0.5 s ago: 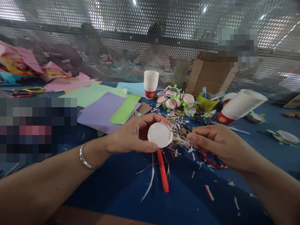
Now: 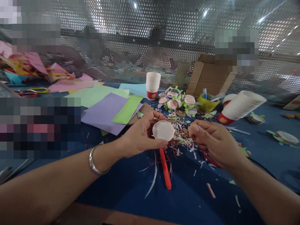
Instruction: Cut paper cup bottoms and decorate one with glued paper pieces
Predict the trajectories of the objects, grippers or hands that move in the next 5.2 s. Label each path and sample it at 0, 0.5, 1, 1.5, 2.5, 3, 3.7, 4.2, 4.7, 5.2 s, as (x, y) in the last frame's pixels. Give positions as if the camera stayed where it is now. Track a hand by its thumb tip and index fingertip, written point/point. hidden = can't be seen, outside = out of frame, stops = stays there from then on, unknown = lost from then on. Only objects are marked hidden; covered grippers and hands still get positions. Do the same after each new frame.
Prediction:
white round paper cup bottom: (164, 131) (169, 145) (168, 150) (171, 148) (163, 141) (162, 141) (165, 144) (164, 148) (167, 156) (165, 145)
small metal snips: (186, 133) (183, 135) (183, 134) (183, 137) (182, 138) (179, 141) (180, 138) (180, 137) (181, 140) (178, 139)
left hand: (172, 147)/(165, 123) (178, 144)/(172, 136) (180, 152)/(171, 141) (179, 147)/(168, 138) (174, 139)/(167, 132) (173, 138)/(167, 132) (172, 139)/(163, 134) (178, 148)/(165, 139) (183, 162)/(173, 150) (176, 143)/(164, 136)
right hand: (187, 126)/(191, 139) (173, 141)/(175, 142) (173, 145)/(178, 148) (181, 140)/(181, 144) (178, 144)/(185, 150) (177, 144)/(184, 151) (176, 144)/(183, 151) (172, 146)/(177, 146) (175, 153)/(177, 155) (179, 139)/(180, 145)

